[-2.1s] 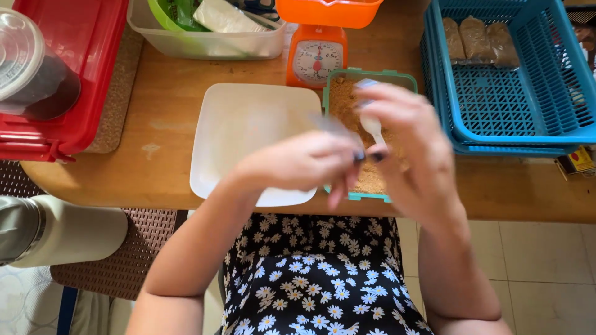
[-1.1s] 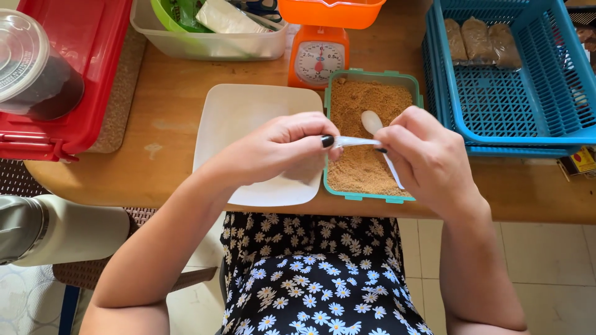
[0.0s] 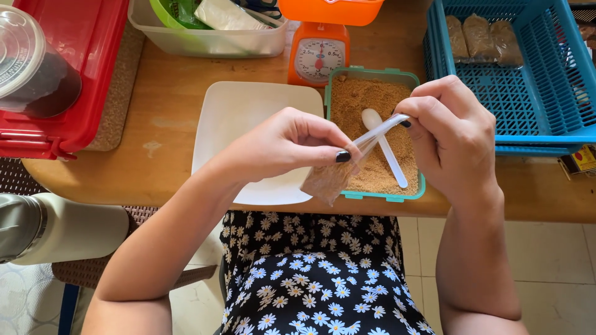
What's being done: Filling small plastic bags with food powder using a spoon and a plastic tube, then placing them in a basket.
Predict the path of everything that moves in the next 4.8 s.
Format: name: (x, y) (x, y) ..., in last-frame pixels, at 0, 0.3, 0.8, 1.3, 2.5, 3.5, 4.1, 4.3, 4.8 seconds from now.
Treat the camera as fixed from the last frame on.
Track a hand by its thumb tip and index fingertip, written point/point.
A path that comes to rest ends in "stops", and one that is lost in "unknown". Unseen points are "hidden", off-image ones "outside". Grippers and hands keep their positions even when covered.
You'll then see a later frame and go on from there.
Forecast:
small clear plastic bag of brown powder: (341, 169) (338, 171) (346, 172) (336, 135) (334, 133) (318, 106) (324, 136) (322, 139) (331, 139)
left hand: (340, 153)/(358, 157) (344, 156)/(349, 161) (358, 156)/(376, 153) (333, 100)/(343, 104) (330, 107)/(349, 113) (315, 110)/(330, 122) (325, 100)/(339, 108) (323, 105)/(337, 111) (335, 107)/(349, 112)
right hand: (413, 108)/(401, 111) (412, 107)/(400, 110) (412, 100)/(401, 104) (368, 130)/(368, 84) (332, 143)/(327, 140) (320, 142)/(312, 128) (308, 164)/(304, 159) (316, 165)/(312, 149) (317, 167)/(315, 157)

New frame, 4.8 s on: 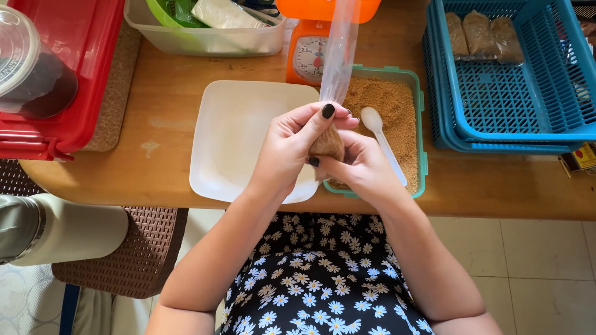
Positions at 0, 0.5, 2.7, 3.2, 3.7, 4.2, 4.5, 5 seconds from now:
small clear plastic bag of brown powder: (329, 138) (317, 135) (385, 121) (337, 144) (336, 134) (343, 118) (341, 123) (328, 148)
left hand: (332, 106)/(347, 111) (312, 96)/(327, 98) (379, 88)/(396, 81) (315, 127)/(340, 114) (325, 149)/(329, 134) (332, 148)/(333, 128) (331, 151)/(336, 134) (323, 139)/(342, 129)
right hand: (316, 166)/(314, 156) (325, 165)/(319, 163) (340, 124)/(332, 108) (354, 113)/(345, 128) (336, 118)/(337, 129) (342, 125)/(347, 122) (346, 127)/(346, 127) (343, 130)/(337, 125)

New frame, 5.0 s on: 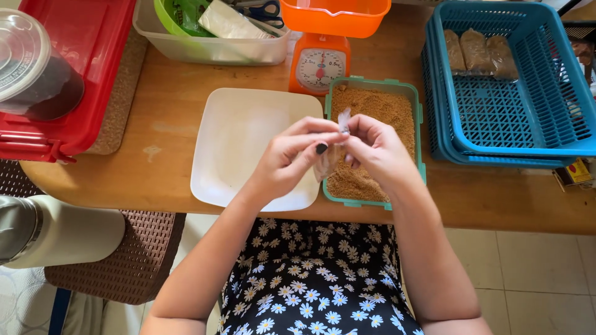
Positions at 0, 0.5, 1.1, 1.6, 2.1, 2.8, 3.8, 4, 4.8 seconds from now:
small clear plastic bag of brown powder: (329, 156) (326, 162) (327, 171) (332, 172) (328, 171) (343, 163) (322, 152) (324, 153) (340, 140)
left hand: (325, 147)/(343, 138) (324, 130)/(343, 124) (326, 107)/(338, 91) (329, 104)/(342, 88) (325, 90)/(324, 65) (334, 177)/(339, 167) (322, 149)/(320, 147) (323, 146)/(319, 149) (327, 156)/(326, 132)
right hand: (343, 139)/(338, 134) (340, 131)/(332, 131) (325, 137)/(313, 138) (335, 130)/(315, 142) (336, 135)/(327, 142) (356, 134)/(354, 128) (338, 158)/(337, 143) (326, 170)/(328, 170) (334, 159)/(333, 159)

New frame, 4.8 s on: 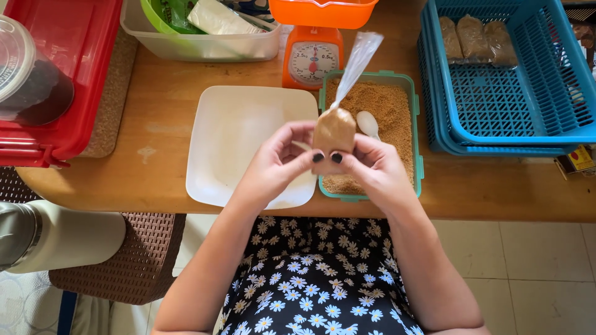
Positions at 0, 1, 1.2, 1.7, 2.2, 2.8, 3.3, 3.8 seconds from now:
small clear plastic bag of brown powder: (334, 136) (324, 166) (323, 168) (326, 169) (318, 182) (326, 157) (325, 148) (320, 139)
left hand: (321, 152)/(320, 127) (329, 172)/(332, 170) (330, 176)/(333, 173) (330, 172)/(338, 159) (329, 158)/(338, 155) (320, 142)/(327, 132) (318, 148)/(323, 142) (322, 150)/(320, 147)
right hand: (329, 155)/(327, 155) (329, 160)/(320, 144) (331, 166)/(328, 156) (348, 144)/(337, 142) (350, 134)/(338, 133) (333, 150)/(336, 143) (335, 145)/(332, 140) (324, 160)/(323, 155)

